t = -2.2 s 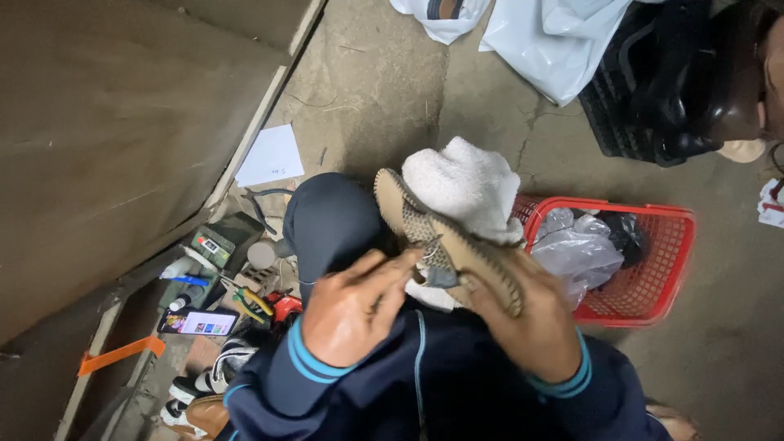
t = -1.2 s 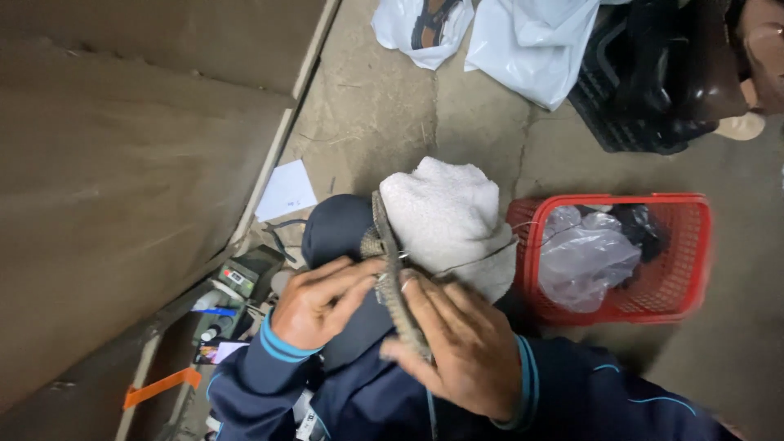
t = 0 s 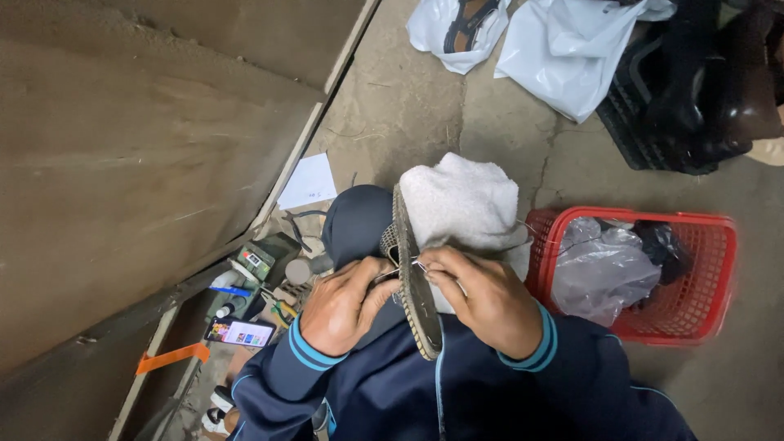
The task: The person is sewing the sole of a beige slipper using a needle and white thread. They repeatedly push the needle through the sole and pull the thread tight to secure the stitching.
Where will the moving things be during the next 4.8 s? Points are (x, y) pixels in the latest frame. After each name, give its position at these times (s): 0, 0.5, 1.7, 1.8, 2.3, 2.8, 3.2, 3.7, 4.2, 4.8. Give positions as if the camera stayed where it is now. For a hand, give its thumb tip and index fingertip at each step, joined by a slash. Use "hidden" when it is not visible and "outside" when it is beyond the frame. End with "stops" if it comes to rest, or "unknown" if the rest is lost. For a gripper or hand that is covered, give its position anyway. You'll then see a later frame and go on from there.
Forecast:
beige slipper: (412, 272) (410, 269) (405, 256) (409, 256) (434, 254) (439, 253) (437, 253) (435, 252) (426, 255) (425, 255)
sewing needle (awl): (385, 274) (335, 290) (377, 274) (387, 275) (367, 300) (405, 283) (387, 282) (388, 292) (399, 302) (342, 384)
white thread: (418, 262) (377, 272) (398, 261) (404, 259) (409, 264) (423, 265) (412, 263) (411, 255) (405, 266) (401, 298)
left hand: (398, 282)/(388, 276) (372, 297)/(323, 291) (394, 271)/(390, 268) (401, 273)/(397, 265) (401, 291)/(393, 305) (411, 272)/(401, 287) (394, 272)/(399, 270) (407, 275)/(413, 275) (401, 278)/(392, 271) (377, 408)/(360, 400)
right hand: (432, 269)/(418, 259) (432, 276)/(427, 248) (410, 330)/(418, 268) (417, 326)/(422, 262) (470, 303)/(464, 252) (481, 301)/(471, 254) (471, 303)/(464, 256) (468, 306)/(466, 257) (446, 312)/(445, 267) (447, 316)/(445, 268)

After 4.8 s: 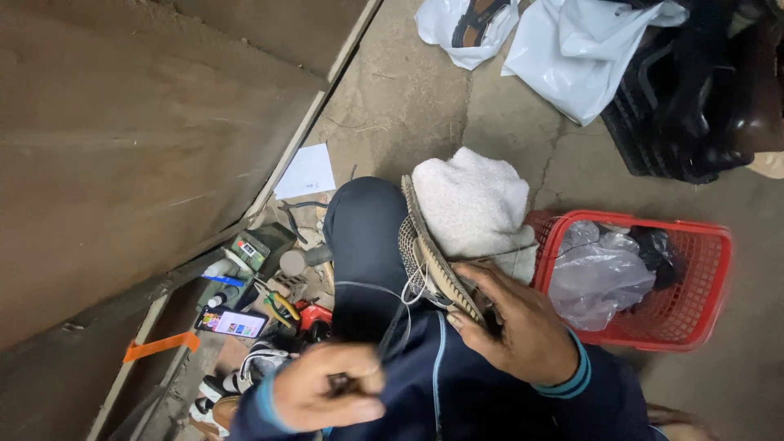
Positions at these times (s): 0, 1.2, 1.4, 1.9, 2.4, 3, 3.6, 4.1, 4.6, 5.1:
beige slipper: (432, 255) (417, 264) (420, 265) (442, 257) (441, 253) (473, 249) (469, 247) (470, 244) (468, 244) (435, 244)
sewing needle (awl): (345, 383) (377, 329) (392, 323) (455, 327) (454, 325) (411, 316) (441, 279) (450, 274) (457, 263) (394, 288)
white thread: (407, 298) (409, 295) (417, 304) (454, 299) (367, 296) (453, 269) (356, 289) (359, 284) (359, 284) hidden
left hand: (381, 410)/(363, 400) (391, 322)/(406, 304) (411, 322)/(423, 295) (445, 326)/(465, 276) (451, 321)/(466, 273) (407, 313)/(431, 279) (447, 293)/(461, 259) (448, 286)/(463, 256) (440, 287)/(459, 256) (405, 275)/(435, 258)
right hand: (453, 317)/(453, 269) (454, 326)/(450, 266) (493, 306)/(489, 280) (514, 297)/(497, 265) (485, 295)/(482, 269) (508, 274)/(511, 274) (490, 277)/(500, 262) (493, 274)/(499, 265) (490, 279)/(495, 253) (447, 285)/(459, 273)

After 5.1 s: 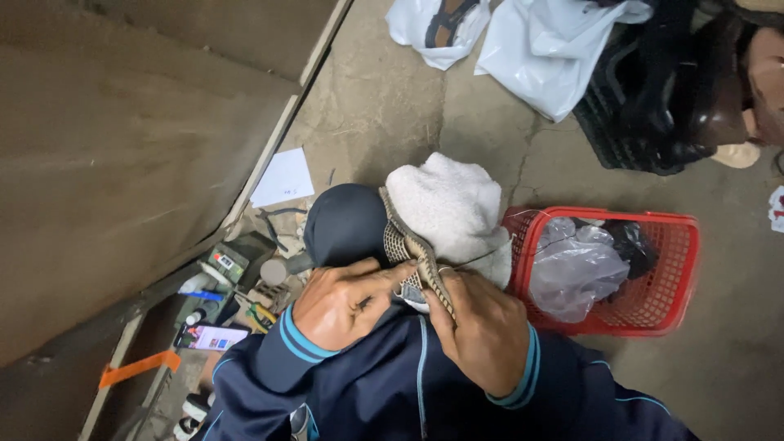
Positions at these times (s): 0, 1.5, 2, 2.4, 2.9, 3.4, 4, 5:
beige slipper: (414, 251) (401, 279) (399, 279) (400, 283) (402, 279) (397, 276) (414, 272) (402, 272)
sewing needle (awl): (374, 298) (361, 286) (376, 283) (316, 290) (334, 295) (328, 302) hidden hidden
white thread: hidden (403, 278) (404, 277) (358, 281) (369, 284) (374, 276) (388, 299) (274, 324)
left hand: (385, 284)/(414, 266) (372, 291)/(370, 279) (376, 286)/(370, 280) (353, 298)/(303, 273) (349, 300)/(326, 301) (348, 295)/(341, 308) (377, 343)/(368, 353) (14, 439)/outside
right hand: (427, 293)/(439, 280) (425, 297)/(429, 294) (416, 294)/(405, 273) (424, 301)/(416, 261) (478, 322)/(461, 317) (398, 350)/(413, 278) (427, 322)/(421, 274) (406, 334)/(418, 261)

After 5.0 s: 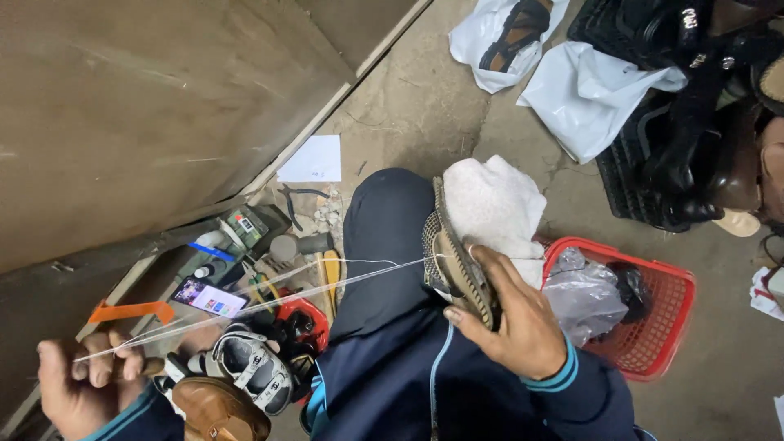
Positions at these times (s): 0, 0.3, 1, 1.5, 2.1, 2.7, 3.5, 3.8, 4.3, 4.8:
beige slipper: (454, 255) (463, 255) (466, 260) (476, 256) (499, 249) (531, 250) (559, 287) (539, 271) (553, 261) (549, 256)
sewing needle (awl): hidden hidden (453, 320) (466, 312) (528, 334) hidden hidden (547, 310) (578, 282) (573, 267)
white thread: (294, 295) (398, 271) (516, 308) (381, 289) (530, 269) (606, 279) (594, 328) (570, 306) (592, 282) (581, 273)
left hand: (44, 345)/(85, 380) (294, 288)/(297, 273) (440, 317)/(468, 276) (466, 306)/(482, 272) (501, 316)/(536, 282) (588, 342)/(618, 317) (546, 353)/(578, 317) (538, 319)/(559, 294) (563, 292)/(585, 270) (547, 282)/(574, 261)
right hand: (450, 312)/(470, 248) (467, 312)/(477, 261) (495, 345)/(500, 299) (493, 307)/(490, 281) (546, 272)/(528, 270) (607, 263)/(588, 246) (604, 334)/(598, 312) (585, 305)/(573, 286) (594, 295)/(581, 278) (596, 292)/(580, 280)

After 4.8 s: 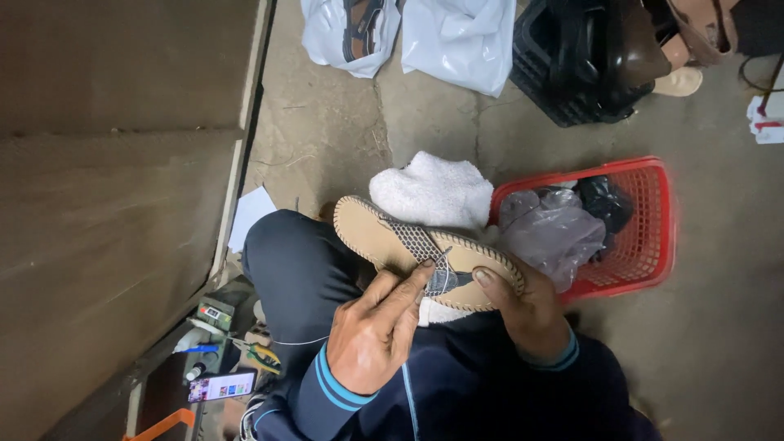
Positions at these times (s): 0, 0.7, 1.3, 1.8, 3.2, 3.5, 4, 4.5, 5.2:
beige slipper: (426, 255) (356, 276) (376, 251) (378, 253) (362, 299) (360, 299) (357, 293) (355, 284) (394, 266)
sewing needle (awl): (431, 269) (329, 301) (348, 278) hidden (336, 289) (336, 292) (286, 300) (315, 290) (362, 292)
white thread: (441, 272) (353, 292) (371, 275) (375, 278) (368, 278) (366, 284) (345, 278) (331, 283) (381, 277)
left hand: (412, 296)/(427, 264) (325, 309)/(339, 281) (347, 277)/(369, 255) (358, 280)/(378, 255) (337, 298)/(338, 297) (339, 299)/(338, 297) (296, 306)/(279, 312) (309, 324)/(314, 285) (360, 308)/(367, 275)
right hand: (481, 274)/(468, 263) (362, 315)/(371, 282) (389, 307)/(393, 266) (389, 293)/(397, 263) (383, 283)/(377, 278) (379, 301)/(354, 268) (375, 291)/(363, 253) (364, 324)/(367, 283) (420, 277)/(408, 262)

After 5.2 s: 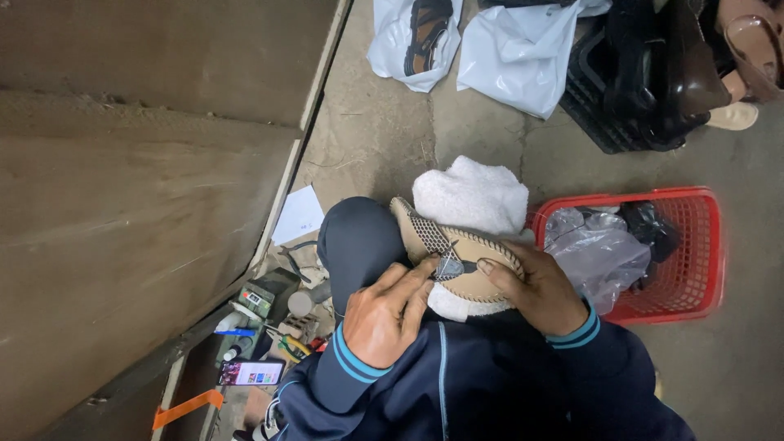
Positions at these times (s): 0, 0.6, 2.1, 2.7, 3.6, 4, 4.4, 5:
beige slipper: (456, 255) (440, 252) (424, 278) (427, 272) (423, 266) (423, 271) (429, 267) (433, 267)
sewing needle (awl): (429, 272) (396, 282) (390, 278) (357, 299) (387, 293) (388, 357) (397, 300) hidden
white thread: (448, 260) (428, 277) (436, 268) (390, 279) (413, 271) (407, 300) (408, 275) (410, 316)
left hand: (426, 286)/(434, 258) (410, 277)/(426, 259) (405, 286)/(387, 276) (372, 307)/(337, 316) (397, 291)/(402, 291) (414, 328)/(385, 363) (405, 295)/(395, 302) (396, 381)/(385, 381)
right hand: (482, 266)/(468, 253) (452, 284)/(462, 276) (453, 284)/(435, 248) (471, 290)/(464, 292) (435, 307)/(436, 259) (433, 308)/(435, 256) (433, 309)/(491, 321) (441, 310)/(466, 304)

